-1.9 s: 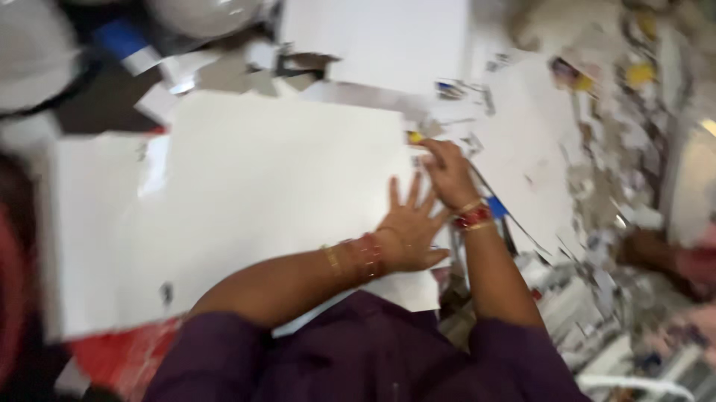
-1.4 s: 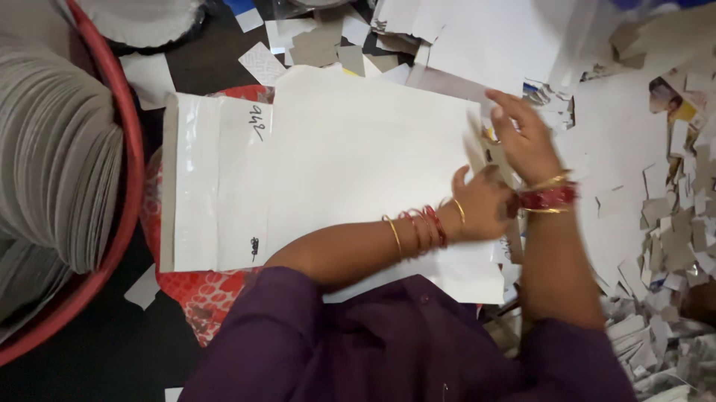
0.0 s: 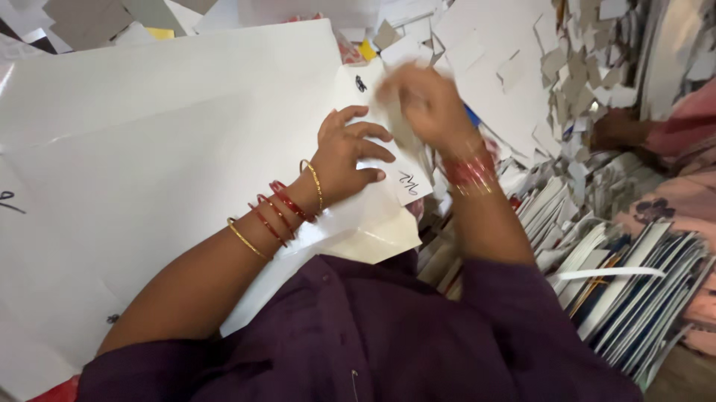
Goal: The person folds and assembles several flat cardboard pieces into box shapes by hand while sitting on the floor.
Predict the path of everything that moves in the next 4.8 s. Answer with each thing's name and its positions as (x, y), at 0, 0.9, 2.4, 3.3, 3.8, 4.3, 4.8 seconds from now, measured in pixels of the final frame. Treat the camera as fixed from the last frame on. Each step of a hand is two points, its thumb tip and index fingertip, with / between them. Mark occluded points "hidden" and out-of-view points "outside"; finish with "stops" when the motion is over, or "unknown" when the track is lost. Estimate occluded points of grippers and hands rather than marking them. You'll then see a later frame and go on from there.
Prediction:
white and brown cardboard box blank: (498, 67) (498, 67) (603, 41) outside (258, 36) (254, 49) (291, 54)
left hand: (381, 180)/(390, 164) (380, 186)/(383, 164) (368, 167)/(382, 152) (369, 156)/(375, 108) (356, 121)/(367, 131) (325, 169)/(320, 166) (352, 182)/(355, 131)
right hand: (406, 103)/(384, 94) outside (688, 23)/(710, 20) (559, 38)/(557, 36) (411, 102)/(419, 87) (325, 144)/(323, 99) (357, 150)/(369, 106)

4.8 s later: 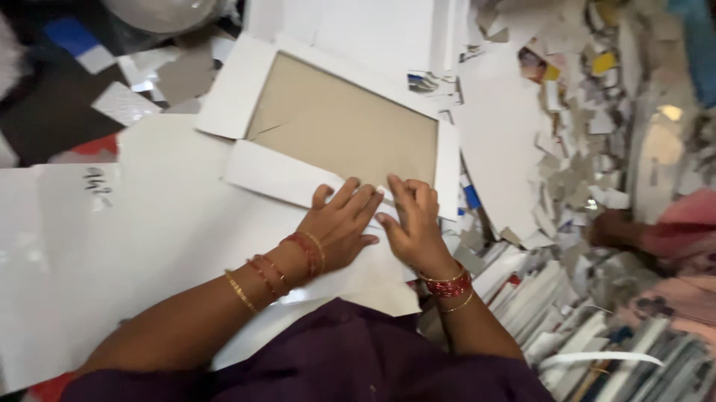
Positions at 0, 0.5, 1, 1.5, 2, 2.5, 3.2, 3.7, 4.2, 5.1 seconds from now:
white and brown cardboard box blank: (336, 132) (335, 128) (338, 131) (328, 139) (338, 142) (357, 171) (359, 182) (351, 184) (355, 178) (356, 180)
small cardboard scrap: hidden hidden hidden hidden hidden hidden hidden (265, 84) (301, 86) (294, 81)
left hand: (374, 240)/(380, 196) (370, 237)/(366, 232) (361, 238)/(385, 215) (352, 249)/(389, 219) (350, 253)/(390, 222) (373, 272)/(404, 248) (370, 287)/(403, 263) (273, 139)/(244, 97) (238, 102)/(234, 122) (241, 99)/(255, 101)
right hand: (381, 212)/(395, 175) (405, 232)/(401, 223) (408, 226)/(403, 209) (445, 139)/(463, 111) (479, 166)/(489, 136) (448, 145)/(437, 122) (284, 115)/(274, 100) (281, 144)/(272, 99) (306, 119)/(312, 107) (293, 129)/(291, 80)

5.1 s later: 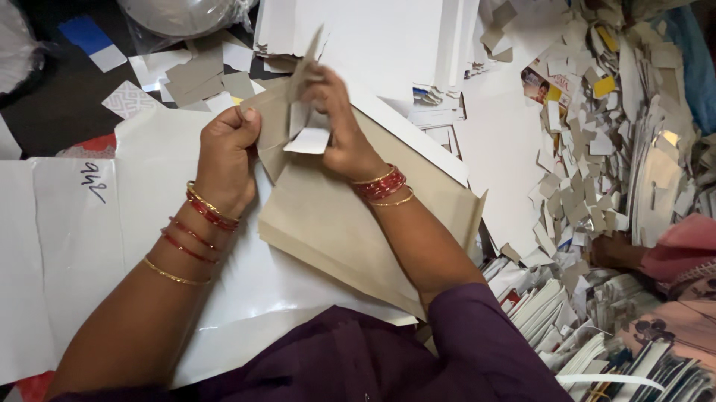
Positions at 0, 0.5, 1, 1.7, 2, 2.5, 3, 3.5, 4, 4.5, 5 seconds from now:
white and brown cardboard box blank: (358, 195) (348, 176) (343, 171) (356, 174) (374, 174) (355, 175) (360, 161) (391, 153) (370, 169) (377, 167) (389, 157)
small cardboard scrap: (308, 95) (382, 70) hidden hidden hidden hidden hidden hidden hidden hidden hidden
left hand: (253, 109)/(267, 111) (271, 121)/(271, 115) (270, 120)/(274, 113) (273, 127)/(274, 119) (276, 125)/(274, 119) (273, 123)/(274, 125) (272, 121)/(271, 114) (306, 170)/(316, 141) (318, 197)/(325, 176) (325, 175)/(331, 141) (349, 198)/(363, 169)
right hand: (302, 141)/(304, 93) (377, 93)/(394, 64) (379, 121)/(383, 107) (447, 80)/(445, 102) (455, 93)/(443, 101) (446, 160)/(451, 156) (453, 184)/(438, 185) (518, 162)/(505, 177) (453, 181)/(460, 170) (374, 279)/(381, 220) (442, 232)/(454, 207)

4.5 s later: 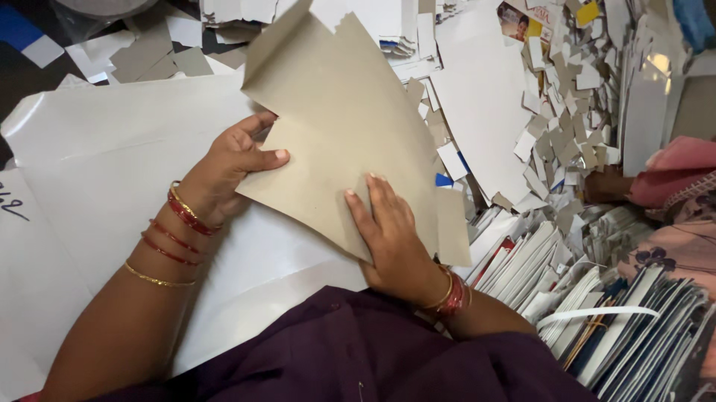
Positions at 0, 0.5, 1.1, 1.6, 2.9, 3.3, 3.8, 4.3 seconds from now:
white and brown cardboard box blank: (341, 140) (352, 128) (617, 75) (359, 91) (348, 68) (335, 77) (382, 95) (406, 114)
left hand: (286, 156)/(291, 119) (314, 177)/(327, 144) (301, 169)/(315, 152) (166, 61)/(235, 45) (286, 141)/(285, 113) (306, 151)/(299, 125) (325, 166)/(329, 155) (333, 187)/(325, 187)
right hand: (355, 256)/(353, 196) (419, 200)/(427, 172) outside (457, 134)/(464, 140) (429, 144)/(438, 122) (428, 156)/(427, 156) (403, 197)/(388, 200) (441, 204)/(444, 193)

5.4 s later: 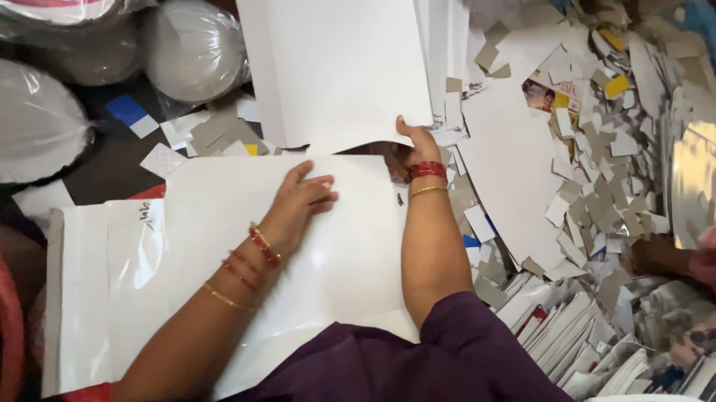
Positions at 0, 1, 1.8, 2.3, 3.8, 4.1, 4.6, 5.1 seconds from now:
white and brown cardboard box blank: (347, 56) (363, 32) (295, 59) (312, 65) (343, 46) (343, 42) (345, 35) (350, 31)
left hand: (325, 184)/(311, 163) (325, 152)/(325, 123) (320, 163)/(310, 115) (317, 168)/(311, 117) (323, 168)/(316, 139) (325, 168)/(315, 139) (322, 171)/(316, 138) (344, 189)/(342, 163)
right hand: (401, 119)/(401, 120) (408, 113)/(402, 126) (375, 127)/(404, 110) (402, 119)/(409, 107) (398, 134)/(410, 117) (400, 134)/(424, 113) (354, 137)/(371, 113) (357, 128)/(373, 112)

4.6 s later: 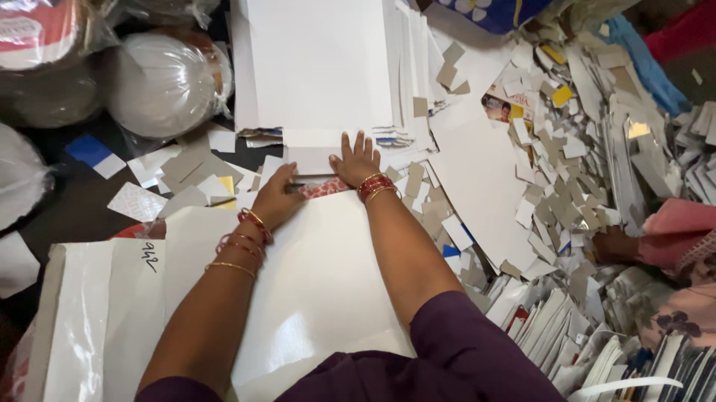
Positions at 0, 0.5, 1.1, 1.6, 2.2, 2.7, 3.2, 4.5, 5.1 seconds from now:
white and brown cardboard box blank: (479, 184) (479, 184) (479, 184) (479, 184) (479, 184) (483, 174) (556, 146) (326, 59) (332, 78)
left hand: (305, 195)/(295, 163) (330, 212)/(325, 186) (329, 205)/(315, 177) (280, 177)/(266, 188) (380, 271)/(388, 241) (393, 288)/(407, 250) (397, 286)/(408, 248) (371, 284)/(383, 255) (265, 127)/(231, 122)
right hand: (331, 158)/(345, 133) (333, 149)/(347, 131) (337, 261)/(340, 226) (334, 256)/(333, 221) (422, 195)/(427, 182) (461, 211)/(470, 199) (588, 200)/(594, 193) (395, 110)/(391, 105) (395, 106)/(378, 100)

